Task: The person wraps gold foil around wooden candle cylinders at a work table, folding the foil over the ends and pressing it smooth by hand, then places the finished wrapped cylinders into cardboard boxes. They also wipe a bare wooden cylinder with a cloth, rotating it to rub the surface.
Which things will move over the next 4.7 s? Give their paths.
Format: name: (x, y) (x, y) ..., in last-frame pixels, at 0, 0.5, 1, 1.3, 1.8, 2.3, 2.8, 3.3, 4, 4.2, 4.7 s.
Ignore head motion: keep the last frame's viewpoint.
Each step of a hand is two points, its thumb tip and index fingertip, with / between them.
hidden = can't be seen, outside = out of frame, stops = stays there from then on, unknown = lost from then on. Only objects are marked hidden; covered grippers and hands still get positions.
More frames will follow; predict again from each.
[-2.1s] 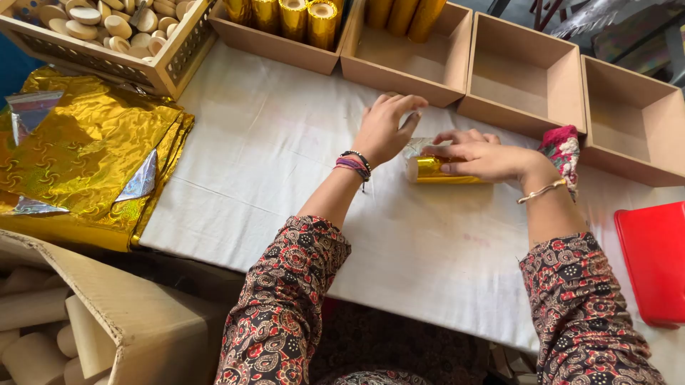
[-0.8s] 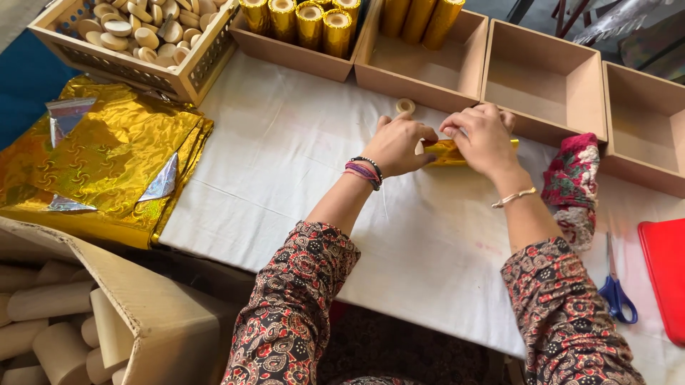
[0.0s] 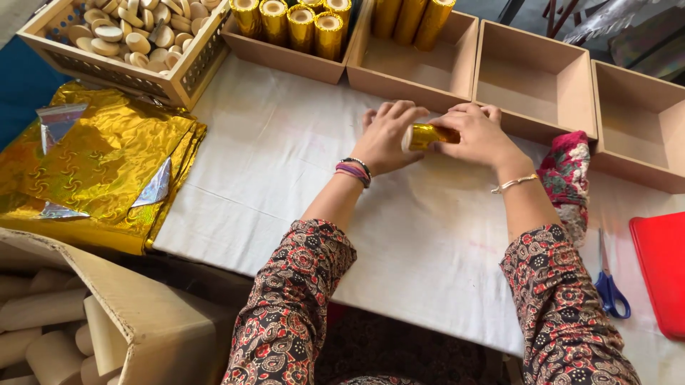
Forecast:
gold foil-wrapped cylinder: (445, 135) (446, 139) (455, 143) (456, 142) (452, 149) (458, 147) (459, 143) (456, 150) (453, 147) stops
left hand: (421, 158)/(425, 115) (414, 151)/(420, 122) (422, 156)/(421, 103) (413, 158)/(416, 112) (427, 158)/(426, 126) (425, 147)/(424, 130) (421, 149)/(417, 124) (422, 148)/(423, 127) (424, 152)/(421, 138) (424, 152)/(421, 140) (421, 132)/(415, 132)
right hand: (436, 148)/(430, 126) (425, 156)/(431, 110) (432, 157)/(434, 118) (435, 155)/(436, 118) (438, 165)/(436, 124) (439, 159)/(438, 137) (441, 160)/(437, 129) (433, 170)/(437, 143) (435, 156)/(438, 134) (438, 157)/(440, 133) (439, 161)/(438, 143)

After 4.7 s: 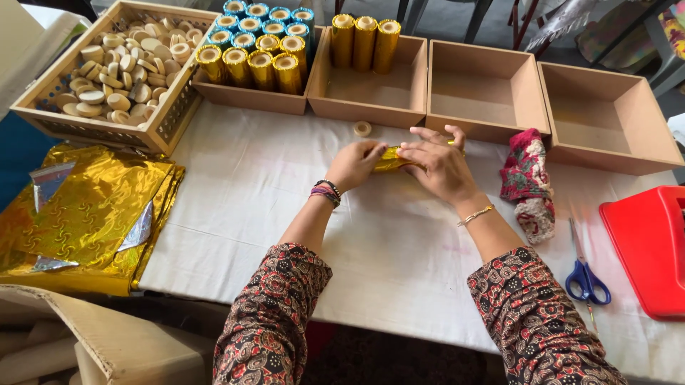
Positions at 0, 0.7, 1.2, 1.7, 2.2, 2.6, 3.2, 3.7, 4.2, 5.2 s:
gold foil-wrapped cylinder: (411, 156) (415, 167) (460, 121) (464, 137) (454, 135) (438, 151) (419, 160) (416, 152) (407, 159) (401, 169)
left hand: (384, 147)/(381, 148) (391, 179)/(382, 160) (413, 164)/(424, 151) (430, 188)/(438, 171) (422, 174)/(423, 167) (416, 171)/(412, 178) (411, 176)/(403, 183) (415, 189)/(404, 202) (415, 186)/(409, 202) (420, 184)/(422, 198)
right hand: (404, 171)/(400, 156) (421, 170)/(420, 153) (441, 179)/(452, 138) (450, 178)/(461, 141) (451, 170)/(454, 139) (425, 173)/(431, 146) (417, 181)/(453, 139) (430, 189)/(448, 147) (430, 190)/(433, 161) (430, 220)/(429, 188)

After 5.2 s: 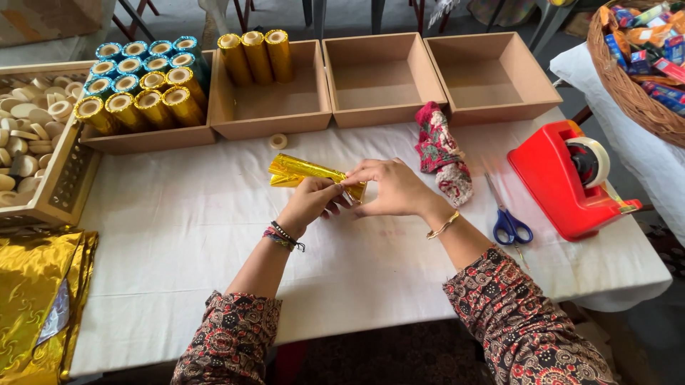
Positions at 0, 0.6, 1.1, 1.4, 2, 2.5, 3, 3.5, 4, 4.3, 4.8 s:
gold foil-wrapped cylinder: (316, 175) (310, 174) (315, 187) (315, 188) (320, 192) (322, 199) (319, 201) (320, 206) (321, 206) (317, 189) (319, 139)
left hand: (340, 184)/(347, 196) (334, 174)/(345, 191) (299, 202)/(291, 161) (286, 181)/(276, 171) (337, 198)/(317, 156) (335, 200)/(327, 190) (336, 202)/(329, 192) (335, 206)/(328, 195) (297, 178)/(297, 163) (253, 140)/(249, 135) (341, 177)/(343, 160)
right hand: (355, 217)/(345, 187) (349, 198)/(349, 182) (355, 196)/(357, 185) (355, 194)/(359, 183) (355, 199)/(354, 180) (358, 207)/(357, 187) (351, 204)/(344, 186) (350, 206)/(347, 190) (349, 218)/(345, 199) (350, 204)/(346, 189) (342, 178)/(342, 157)

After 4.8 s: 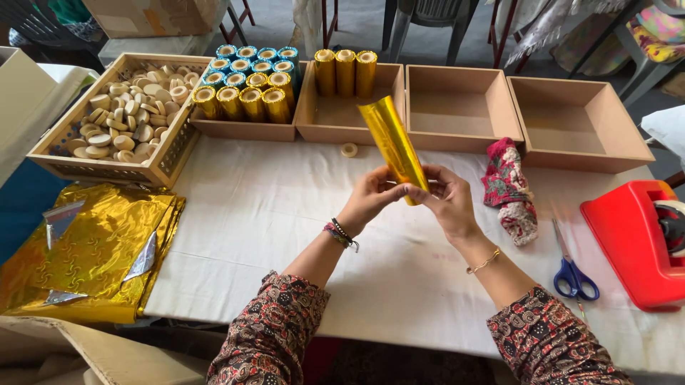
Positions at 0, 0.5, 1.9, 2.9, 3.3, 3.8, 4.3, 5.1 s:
gold foil-wrapped cylinder: (395, 150) (390, 159) (396, 164) (395, 175) (398, 183) (406, 186) (404, 189) (400, 182)
left hand: (409, 189)/(412, 174) (404, 195)/(402, 174) (409, 195)/(404, 184) (378, 164)/(376, 166) (382, 176)/(382, 137) (382, 175)/(387, 173) (381, 174)/(384, 169) (348, 167)/(353, 145)
right hand: (411, 190)/(413, 170) (396, 211)/(407, 172) (402, 205)/(397, 179) (392, 208)/(407, 177) (396, 210)/(408, 179) (400, 205)/(412, 175) (398, 210)/(408, 180) (398, 205)/(410, 173)

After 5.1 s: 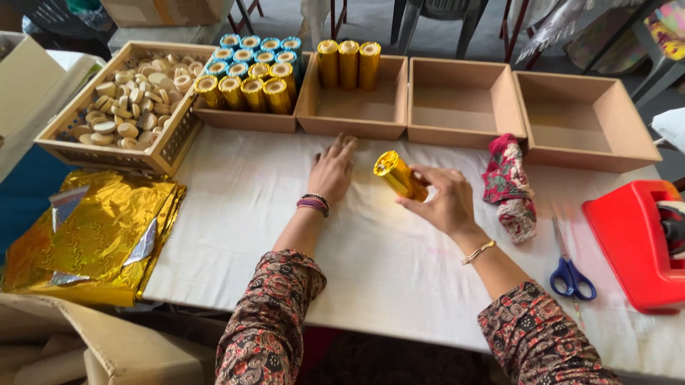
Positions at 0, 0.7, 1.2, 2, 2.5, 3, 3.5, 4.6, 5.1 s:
gold foil-wrapped cylinder: (400, 178) (403, 176) (415, 170) (418, 172) (411, 178) (409, 175) (414, 173) (410, 185) (407, 187)
small wooden ring cap: hidden hidden (400, 152) (410, 156) (400, 168) (408, 157) (420, 152) (413, 169) (411, 169)
left hand: (350, 162)/(355, 140) (359, 151)/(350, 146) (397, 163)/(396, 147) (410, 177)/(417, 153) (403, 171)/(410, 156) (401, 160)/(411, 163) (409, 193)/(409, 147) (403, 191)/(418, 178) (398, 185)/(404, 150)
right hand: (397, 200)/(411, 169) (398, 201)/(413, 169) (405, 194)/(424, 165) (408, 192)/(428, 163) (406, 196)/(421, 169) (400, 198)/(412, 168) (405, 194)/(412, 164) (413, 193)/(426, 156) (414, 192)/(418, 171)

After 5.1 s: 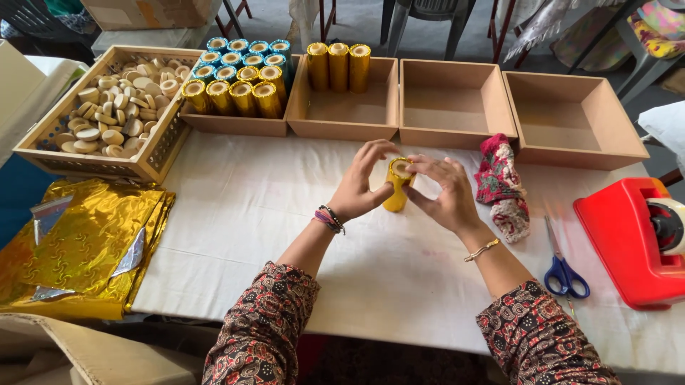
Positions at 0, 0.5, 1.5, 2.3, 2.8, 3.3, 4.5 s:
gold foil-wrapped cylinder: (398, 185) (399, 188) (406, 173) (401, 181) (401, 185) stops
small wooden ring cap: (401, 167) (402, 168) (419, 152) (405, 167) stops
left hand: (389, 184)/(393, 148) (396, 191)/(398, 176) (281, 118)/(288, 97) (407, 209)/(398, 181) (409, 220)/(397, 165) (403, 187)/(404, 166) (407, 198)/(395, 148)
right hand: (406, 190)/(409, 169) (407, 190)/(409, 173) (414, 167)/(424, 158) (403, 187)/(413, 169) (404, 193)/(412, 169) (414, 184)/(411, 173) (423, 178)/(421, 158)

